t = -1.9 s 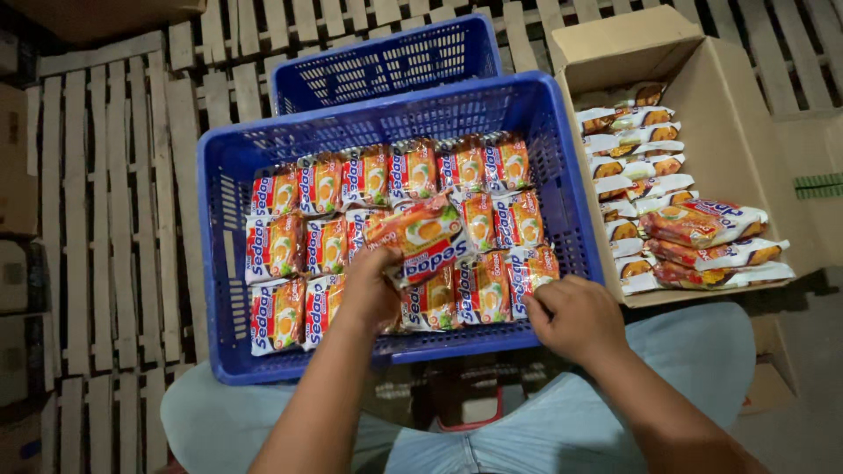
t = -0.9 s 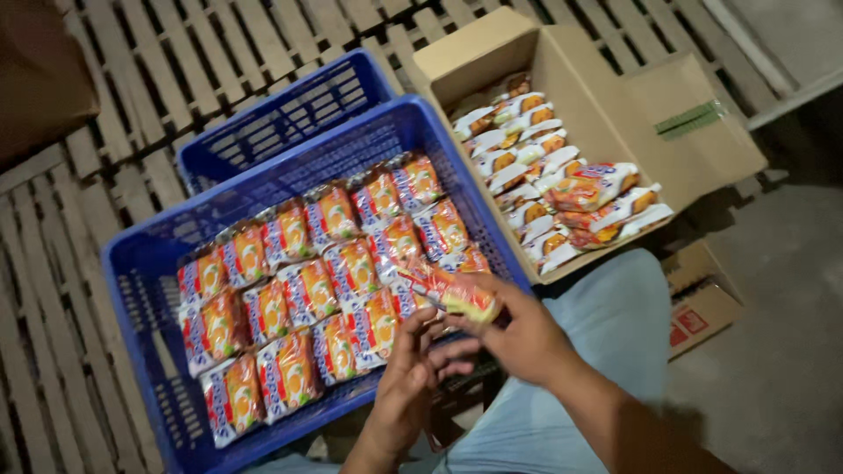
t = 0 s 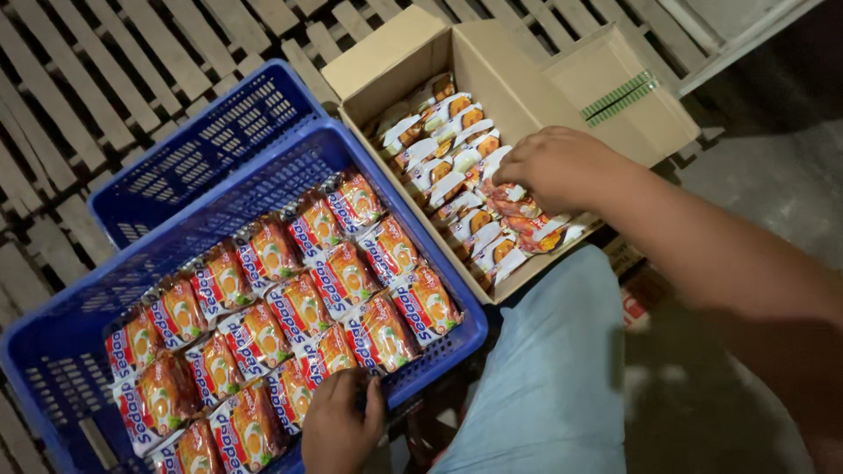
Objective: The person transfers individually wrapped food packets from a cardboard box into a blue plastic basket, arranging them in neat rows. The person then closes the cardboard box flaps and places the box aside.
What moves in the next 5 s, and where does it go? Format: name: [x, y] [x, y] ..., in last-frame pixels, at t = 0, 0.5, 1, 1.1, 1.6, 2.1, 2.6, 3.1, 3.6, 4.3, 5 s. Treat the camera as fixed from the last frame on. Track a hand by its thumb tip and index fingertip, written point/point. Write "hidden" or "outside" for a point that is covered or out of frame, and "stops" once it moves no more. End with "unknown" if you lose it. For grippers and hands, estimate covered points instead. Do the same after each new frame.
orange and white Sedaap noodle packet: [342, 278] [342, 278] [342, 278] [342, 278] [342, 278] [342, 278] [341, 275] [344, 277] [311, 303] [324, 346] [403, 308]
left hand: [376, 388]/[366, 385] [376, 391]/[368, 387] [375, 392]/[367, 392] [374, 392]/[366, 393] [377, 391]/[371, 389] [308, 370]/[325, 355] [350, 271]/[340, 249] [359, 299]/[335, 273] [312, 341]/[291, 329] [329, 399]/[302, 365] [385, 415]/[383, 377]
right hand: [544, 191]/[498, 189] [553, 200]/[496, 192] [519, 223]/[496, 184] [517, 224]/[498, 177] [420, 330]/[446, 338] [413, 344]/[435, 342] [414, 334]/[439, 338] [419, 335]/[441, 338] [419, 333]/[441, 336] [358, 420]/[333, 390] [424, 352]/[416, 310]

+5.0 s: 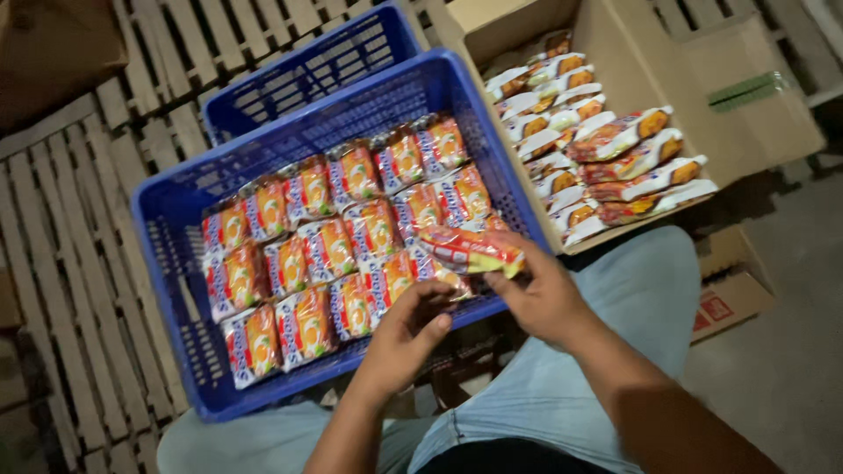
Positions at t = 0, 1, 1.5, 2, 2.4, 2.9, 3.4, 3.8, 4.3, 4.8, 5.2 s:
orange and white Sedaap noodle packet: [470, 250] [595, 133] [593, 146] [593, 113] [564, 92] stops
orange and white Sedaap noodle packet: [440, 273] [440, 273] [440, 273] [440, 273] [440, 273] [440, 273] [440, 273] [441, 274] [390, 260] [373, 280] [448, 256]
left hand: [448, 325]/[449, 296] [408, 319]/[399, 312] [408, 320]/[401, 317] [413, 317]/[402, 319] [414, 320]/[404, 322] [404, 310]/[406, 309] [406, 254]/[405, 238] [427, 275]/[424, 261] [379, 273]/[365, 250] [374, 304]/[358, 276] [410, 352]/[433, 278]
right hand: [492, 282]/[492, 244] [640, 137]/[591, 128] [623, 153]/[583, 134] [595, 157]/[576, 93] [515, 246]/[507, 223] [492, 253]/[490, 249] [484, 261]/[489, 260] [484, 259]/[491, 260] [482, 259]/[487, 258] [431, 306]/[418, 284] [440, 290]/[449, 242]

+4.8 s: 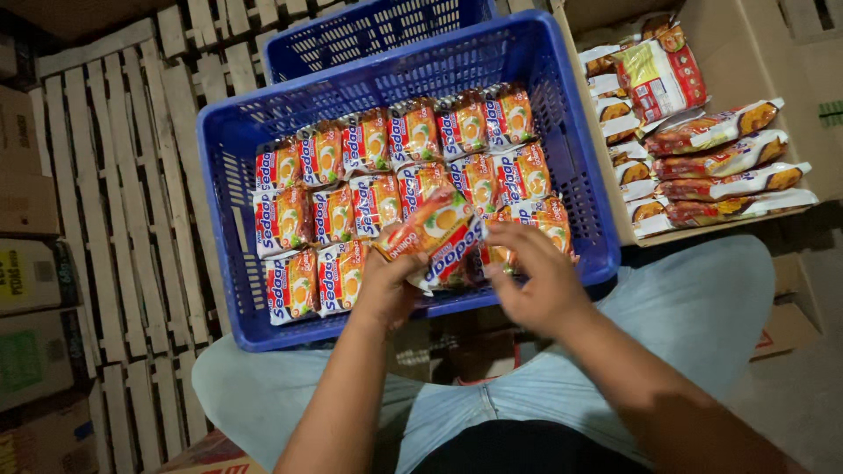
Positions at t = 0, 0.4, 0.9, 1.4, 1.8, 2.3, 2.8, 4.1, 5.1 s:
orange and white Sedaap noodle packet: [660, 78] [660, 78] [660, 78] [660, 78] [660, 78] [651, 72] [684, 75] [693, 78] [693, 78]
orange and white Sedaap noodle packet: [435, 240] [521, 226] [750, 84] [692, 113] [694, 112] [702, 105] stops
left hand: [434, 263]/[419, 233] [489, 310]/[506, 244] [492, 305]/[476, 291] [492, 302]/[472, 285] [482, 303]/[463, 284] [480, 303]/[464, 290] [477, 307]/[460, 288] [492, 302]/[471, 277] [413, 219]/[416, 209]
right hand: [494, 274]/[486, 249] [507, 259]/[525, 211] [812, 119]/[754, 77] [750, 122]/[677, 107] [734, 136]/[682, 120] [676, 71]/[633, 37] [734, 90]/[692, 104] [702, 56]/[729, 12] [538, 257]/[547, 255]

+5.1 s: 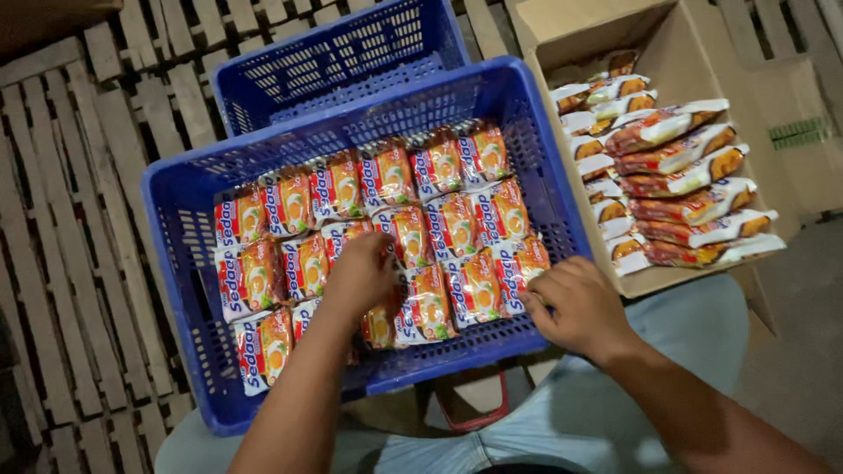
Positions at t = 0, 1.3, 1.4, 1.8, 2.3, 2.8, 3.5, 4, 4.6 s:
orange and white Sedaap noodle packet: [389, 178] [369, 182] [378, 203] [415, 243] [483, 269] [669, 92] [625, 115] [620, 122] [640, 110]
left hand: [392, 264]/[394, 252] [361, 205]/[348, 210] [351, 214]/[351, 227] [395, 273]/[387, 274] [512, 348]/[494, 323] [510, 356]/[500, 324] [496, 353]/[491, 336] [486, 366]/[491, 345] [477, 364]/[473, 360]
right hand: [525, 303]/[533, 299] [531, 291]/[536, 295] [530, 295]/[536, 295] [520, 301]/[519, 285] [508, 342]/[502, 259] [734, 142]/[715, 81] [679, 136]/[629, 116] [620, 142]/[623, 116] [654, 122]/[667, 74]

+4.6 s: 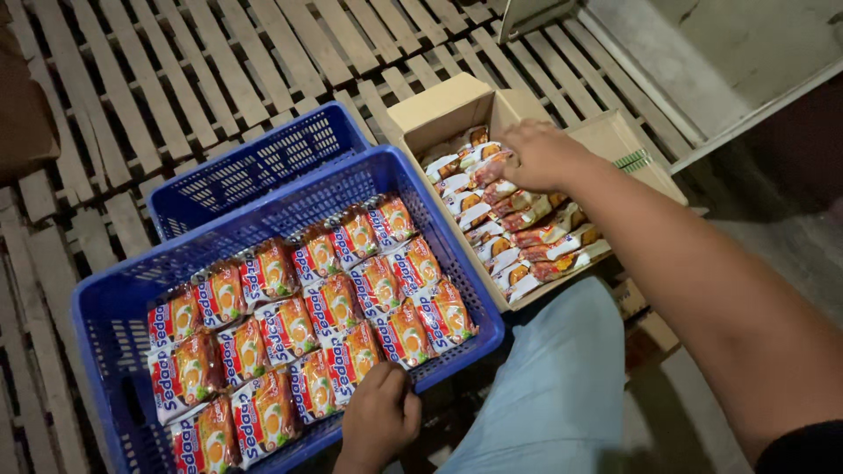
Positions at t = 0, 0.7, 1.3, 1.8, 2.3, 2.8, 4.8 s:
orange and white Sedaap noodle packet: [333, 304] [333, 304] [333, 304] [327, 301] [310, 313] [324, 334] [482, 152]
left hand: [408, 401]/[404, 398] [376, 371]/[371, 368] [333, 315]/[323, 279] [333, 327]/[324, 308] [309, 337]/[295, 312] [327, 378]/[303, 357] unknown
right hand: [490, 174]/[494, 141] [440, 324]/[448, 331] [450, 330]/[454, 332] [448, 327]/[455, 330] [447, 325]/[451, 323] [395, 350]/[383, 328] [481, 161]/[480, 131]

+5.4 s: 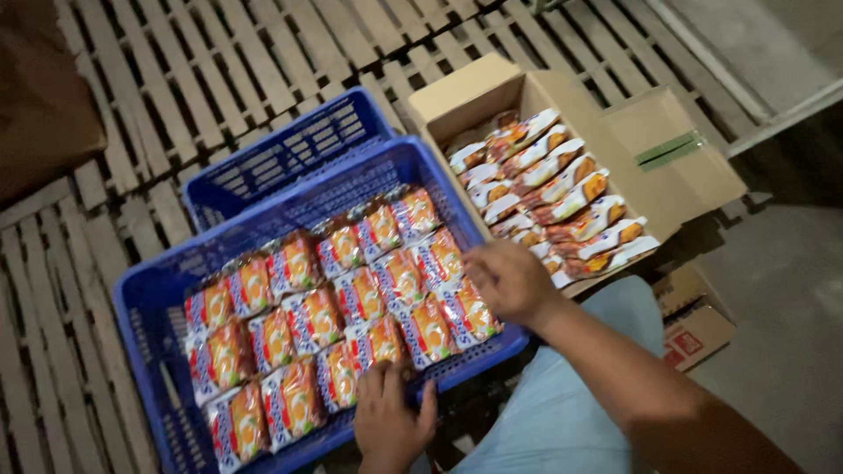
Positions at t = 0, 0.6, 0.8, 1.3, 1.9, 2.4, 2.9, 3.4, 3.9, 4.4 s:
orange and white Sedaap noodle packet: [377, 348] [377, 348] [377, 348] [375, 355] [340, 359] [351, 364] [485, 281] [546, 89] [504, 124] [504, 125]
left hand: [432, 389]/[409, 369] [319, 356]/[308, 346] [345, 346]/[346, 325] [370, 356]/[368, 321] [331, 377]/[331, 362] [374, 409]/[351, 368] [453, 400]/[440, 363] [437, 372]/[429, 373] [436, 374]/[426, 375] [431, 381]/[423, 375]
right hand: [475, 272]/[471, 267] [451, 351]/[453, 339] [456, 347]/[457, 338] [448, 347]/[451, 336] [454, 352]/[453, 341] [403, 400]/[403, 359] [510, 292]/[499, 278] [541, 103]/[539, 88] [492, 131]/[499, 137] [487, 137]/[499, 122]

